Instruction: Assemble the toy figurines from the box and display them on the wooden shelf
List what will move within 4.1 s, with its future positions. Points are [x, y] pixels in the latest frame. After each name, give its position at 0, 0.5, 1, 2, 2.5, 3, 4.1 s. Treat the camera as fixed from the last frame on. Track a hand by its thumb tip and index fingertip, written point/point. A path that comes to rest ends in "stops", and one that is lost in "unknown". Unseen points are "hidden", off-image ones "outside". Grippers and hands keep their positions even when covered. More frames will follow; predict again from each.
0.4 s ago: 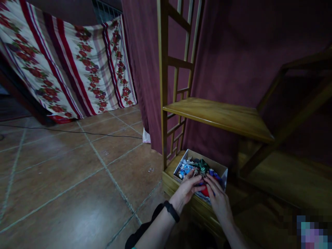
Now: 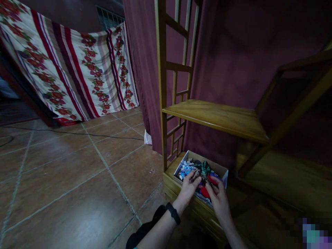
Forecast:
green armored action figure: [204, 172] [210, 182] [208, 188] [210, 207] [208, 202] [220, 212] outside
left hand: [202, 179]/[200, 171] [209, 194]/[206, 180] [203, 197]/[204, 190] [203, 225]/[205, 215] [204, 217]/[204, 206] [216, 229]/[210, 210] outside
right hand: [208, 185]/[209, 178] [207, 189]/[206, 185] [207, 198]/[206, 190] [208, 218]/[208, 205] [208, 213]/[208, 203] [220, 227]/[220, 214] outside

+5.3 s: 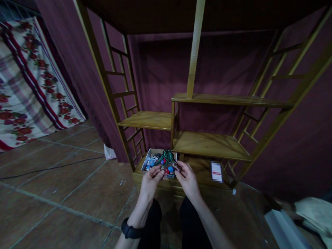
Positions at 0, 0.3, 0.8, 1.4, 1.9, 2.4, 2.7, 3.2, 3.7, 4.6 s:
green armored action figure: [167, 159] [166, 156] [166, 157] [173, 153] [174, 159] [177, 170] [180, 174] [180, 174] [176, 170] [179, 164]
left hand: [166, 172]/[164, 167] [164, 169]/[161, 164] [166, 169]/[165, 168] [170, 166]/[164, 162] [169, 171]/[169, 169] [166, 183]/[171, 176] [169, 187]/[173, 181] [170, 187]/[172, 185] [171, 182]/[171, 182] [176, 177]/[169, 172]
right hand: [177, 172]/[177, 162] [176, 169]/[176, 160] [177, 165]/[176, 156] [179, 164]/[180, 155] [175, 167]/[175, 161] [173, 177]/[175, 171] [176, 180]/[178, 174] [177, 179]/[180, 174] [178, 178]/[178, 175] [186, 176]/[185, 165]

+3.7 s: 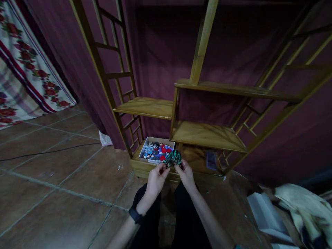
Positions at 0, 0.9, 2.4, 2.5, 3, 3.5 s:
green armored action figure: [174, 159] [178, 153] [254, 81] [261, 71] [279, 46] [263, 59]
left hand: [169, 170]/[169, 170] [175, 166]/[168, 161] [249, 100]/[231, 93] [258, 90]/[239, 84] [272, 61]/[260, 59] [256, 69]/[255, 64]
right hand: [176, 166]/[176, 163] [184, 164]/[184, 154] [252, 108]/[254, 96] [258, 100]/[260, 88] [273, 71]/[279, 63] [257, 79]/[261, 72]

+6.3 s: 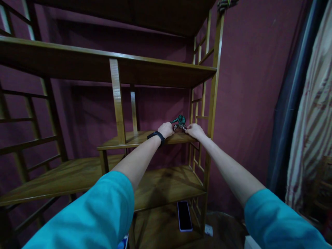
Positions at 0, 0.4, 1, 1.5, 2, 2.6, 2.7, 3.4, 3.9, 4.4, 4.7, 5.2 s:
silver deer figurine: hidden hidden hidden hidden hidden hidden hidden [79, 246] [79, 244] [80, 242] [83, 236] [85, 234]
left hand: [174, 134]/[173, 131] [175, 133]/[174, 131] [169, 132]/[169, 132] [136, 235]/[148, 227] outside outside outside outside unknown
right hand: [185, 132]/[187, 130] [186, 132]/[187, 130] [186, 129]/[187, 130] [189, 126]/[190, 129] [191, 131]/[191, 127] [158, 209]/[160, 199] outside/[140, 238] outside outside [87, 248]/outside [93, 243]/[90, 243] [90, 241]/[89, 243]

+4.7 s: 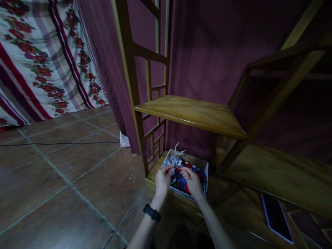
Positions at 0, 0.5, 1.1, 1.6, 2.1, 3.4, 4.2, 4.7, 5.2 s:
right hand: [184, 171]/[180, 170] [183, 169]/[180, 169] [178, 173]/[174, 172] [180, 171]/[177, 170] [183, 171]/[180, 164] [181, 169]/[178, 167] [182, 170]/[180, 168] [179, 174]/[176, 169] [173, 179]/[171, 174]

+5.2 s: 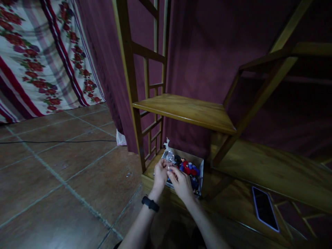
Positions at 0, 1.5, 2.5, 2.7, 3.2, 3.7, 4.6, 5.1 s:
silver deer figurine: [169, 156] [170, 156] [171, 154] [171, 155] [174, 155] [173, 158] [212, 202] outside
left hand: [173, 164]/[168, 165] [175, 165]/[173, 163] [173, 164]/[171, 162] [172, 163]/[170, 161] [173, 163]/[172, 161] [172, 170]/[172, 165] outside unknown
right hand: [170, 174]/[168, 169] [178, 167]/[175, 166] [179, 166]/[176, 162] [185, 163]/[181, 159] [182, 165]/[180, 160] [183, 165]/[180, 162] [201, 204]/[189, 206] unknown

